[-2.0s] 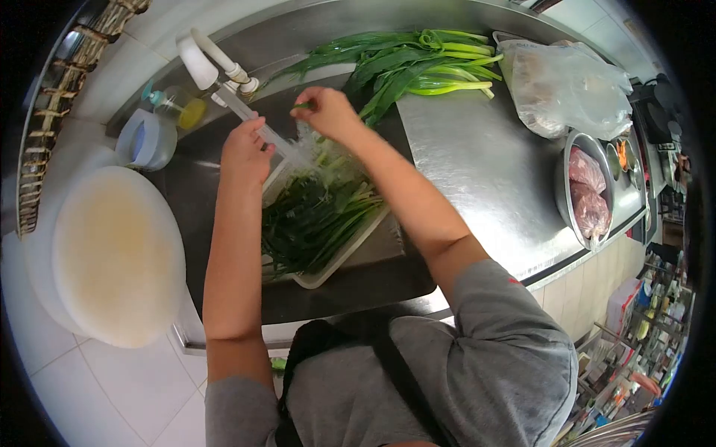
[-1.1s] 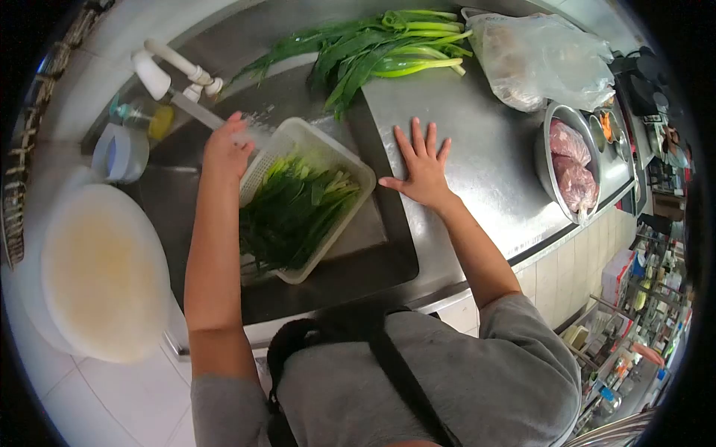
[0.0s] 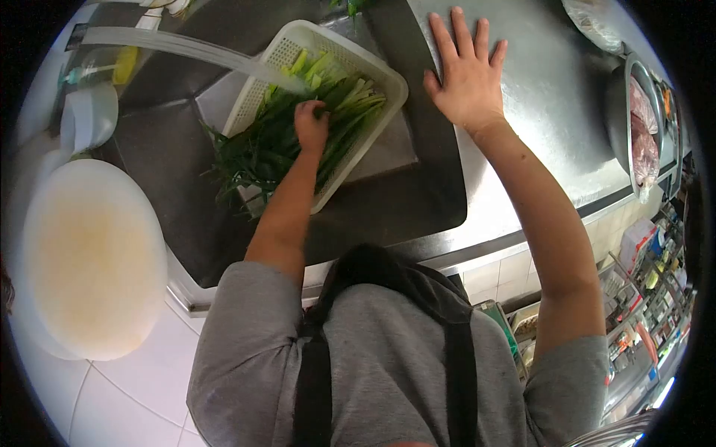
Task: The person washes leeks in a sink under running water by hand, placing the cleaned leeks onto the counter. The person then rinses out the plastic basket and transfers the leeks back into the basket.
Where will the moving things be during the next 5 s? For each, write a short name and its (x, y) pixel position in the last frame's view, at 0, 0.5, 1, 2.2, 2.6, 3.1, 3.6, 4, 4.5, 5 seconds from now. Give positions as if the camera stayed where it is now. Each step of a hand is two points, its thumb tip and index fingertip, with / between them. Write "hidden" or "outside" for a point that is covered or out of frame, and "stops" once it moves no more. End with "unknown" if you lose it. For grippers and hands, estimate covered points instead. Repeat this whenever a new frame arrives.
bunch of leeks: hidden hidden (314, 118) (162, 195) (239, 98) (251, 98) (281, 115) (287, 131) (285, 133) (259, 87)
left hand: (321, 114)/(322, 102) (308, 97)/(301, 87) (371, 115)/(347, 85) (100, 157)/(102, 122) (179, 38)/(175, 38) (205, 43)/(199, 41) (229, 61)/(228, 66) (239, 85)/(231, 79) (219, 85)/(224, 75) (197, 59)/(205, 44)
right hand: (432, 65)/(437, 14) (433, 72)/(442, 14) (434, 73)/(443, 17) (415, 64)/(429, 22) (179, 84)/(186, 70) (217, 55)/(213, 65) (254, 81)/(248, 90) (269, 108)/(260, 108) (262, 112)/(260, 91) (229, 66)/(240, 35)

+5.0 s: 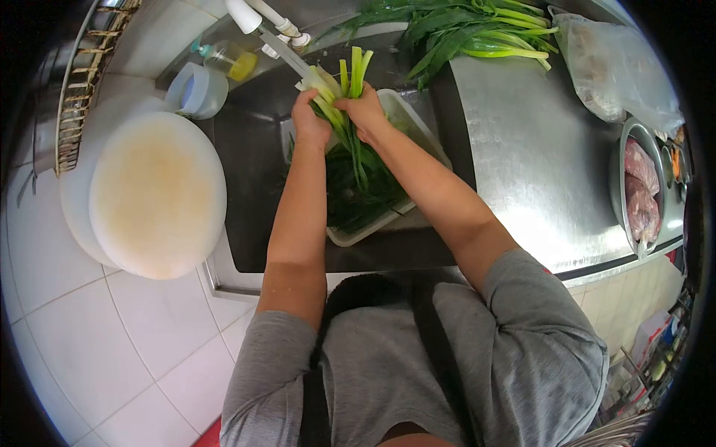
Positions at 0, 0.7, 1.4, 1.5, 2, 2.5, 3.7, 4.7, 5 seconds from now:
bunch of leeks: (348, 125) (351, 130) (355, 142) (355, 140) (351, 124) (343, 116) (341, 138) (343, 135) (339, 120)
left hand: (312, 89)/(319, 81) (333, 93)/(330, 93) (341, 107)/(325, 99) (340, 105)/(324, 97) (323, 92)/(318, 83) (312, 85)/(302, 77) (315, 92)/(313, 96) (312, 97)/(306, 93) (304, 81)/(298, 79)
right hand: (333, 103)/(343, 84) (340, 103)/(346, 94) (344, 114)/(350, 105) (342, 112)/(348, 103) (342, 98)/(346, 91) (337, 93)/(339, 85) (336, 97)/(334, 94) (350, 95)/(347, 92) (332, 86)/(330, 82)

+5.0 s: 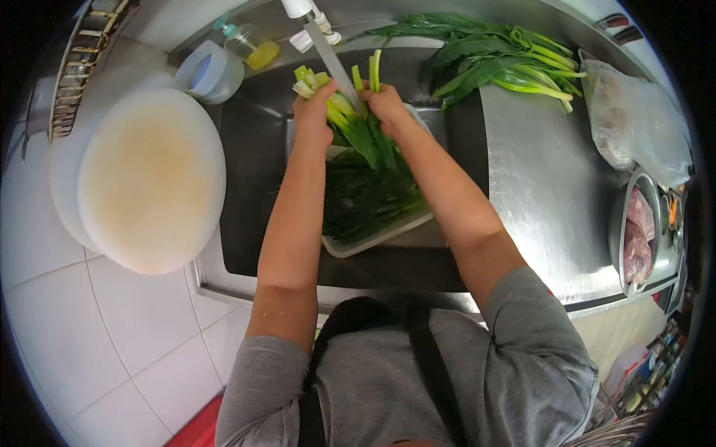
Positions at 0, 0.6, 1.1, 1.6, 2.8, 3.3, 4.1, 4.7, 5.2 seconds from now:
bunch of leeks: (361, 130) (361, 168) (357, 148) (369, 161) (427, 72) (511, 37) (515, 60) hidden hidden
left hand: (334, 82)/(326, 79) (357, 125)/(348, 121) (339, 97)/(326, 93) (364, 107)/(346, 99) (378, 149)/(361, 112) (325, 186)/(316, 164) (351, 85)/(348, 72) (408, 169)/(412, 163) (404, 159)/(398, 150)
right hand: (359, 93)/(356, 88) (360, 146)/(355, 132) (352, 124)/(349, 102) (354, 147)/(349, 119) (441, 37)/(439, 22) (559, 25)/(558, 27) (501, 124)/(515, 87) (478, 163)/(489, 124) (479, 162)/(486, 122)

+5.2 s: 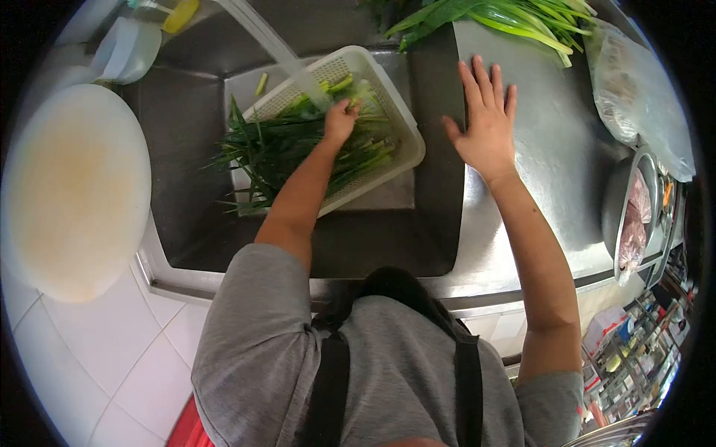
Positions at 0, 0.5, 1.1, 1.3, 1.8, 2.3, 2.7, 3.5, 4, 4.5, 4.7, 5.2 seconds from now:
bunch of leeks: hidden hidden hidden hidden hidden (289, 129) (301, 121) (301, 121) (302, 114) (299, 126) stops
short leek stalk piece: (262, 84) (262, 84) (278, 59) (284, 51) hidden hidden hidden hidden hidden hidden hidden hidden
left hand: (357, 111)/(350, 100) (319, 105)/(320, 104) (261, 86)/(262, 84) (284, 68)/(282, 53) (322, 111)/(307, 103) (331, 113)/(318, 106) (321, 93)/(313, 85) (316, 105)/(306, 95) (336, 85)/(327, 78) (351, 108)/(333, 88) (352, 106)/(340, 83) (320, 98)/(314, 86)
right hand: (453, 116)/(464, 64) (453, 116)/(461, 62) (456, 117)/(448, 84) (456, 116)/(450, 85) (460, 117)/(456, 88) (461, 121)/(460, 88) (462, 123)/(461, 91) unknown

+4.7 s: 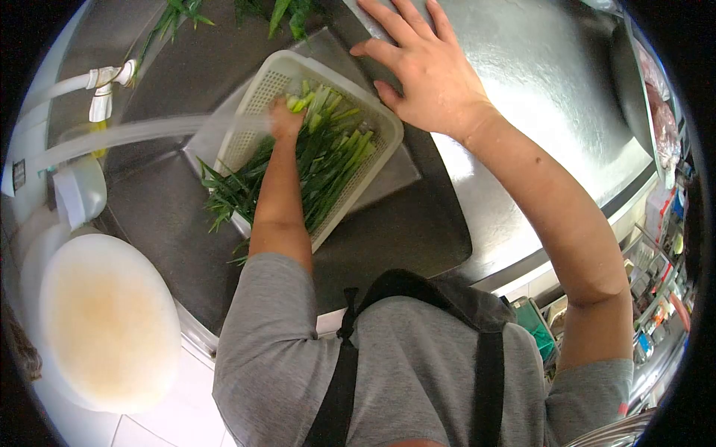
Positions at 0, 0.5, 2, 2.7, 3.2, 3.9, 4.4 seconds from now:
bunch of leeks: (266, 152) (263, 156) (256, 165) (261, 161) (265, 147) (241, 164) (70, 210)
left hand: (305, 108)/(282, 94) (267, 122)/(256, 112) (301, 124)/(287, 114) (306, 117)/(291, 104) (304, 86)/(286, 86) (200, 128)/(191, 129) unknown
right hand: (392, 80)/(371, 45) (395, 80)/(375, 46) (391, 78)/(371, 47) (394, 80)/(375, 48) (388, 74)/(371, 45) (394, 75)/(371, 50) (550, 175)/(566, 147)

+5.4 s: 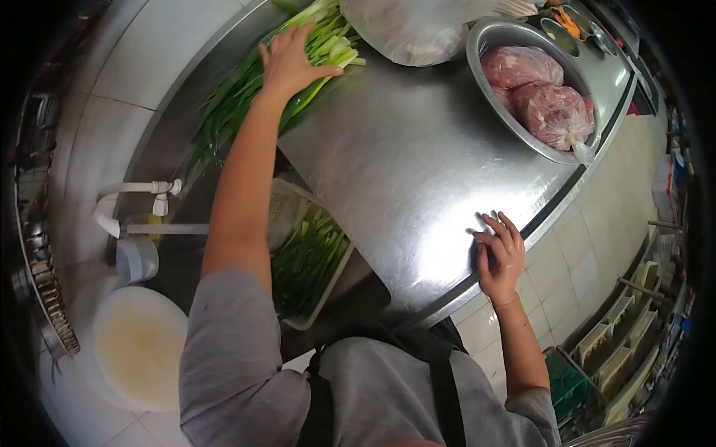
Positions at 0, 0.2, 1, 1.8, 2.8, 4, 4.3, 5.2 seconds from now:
left hand: (335, 63)/(308, 24) (220, 136)/(212, 128) (290, 218)/(289, 214) (294, 229)/(289, 228) (287, 228)/(277, 231) (286, 231)/(284, 234) (297, 232)/(292, 233) (284, 232)/(285, 236)
right hand: (488, 246)/(479, 236) (478, 244)/(474, 228) (325, 208)/(306, 181) (325, 213)/(309, 179) (327, 212)/(312, 176) unknown

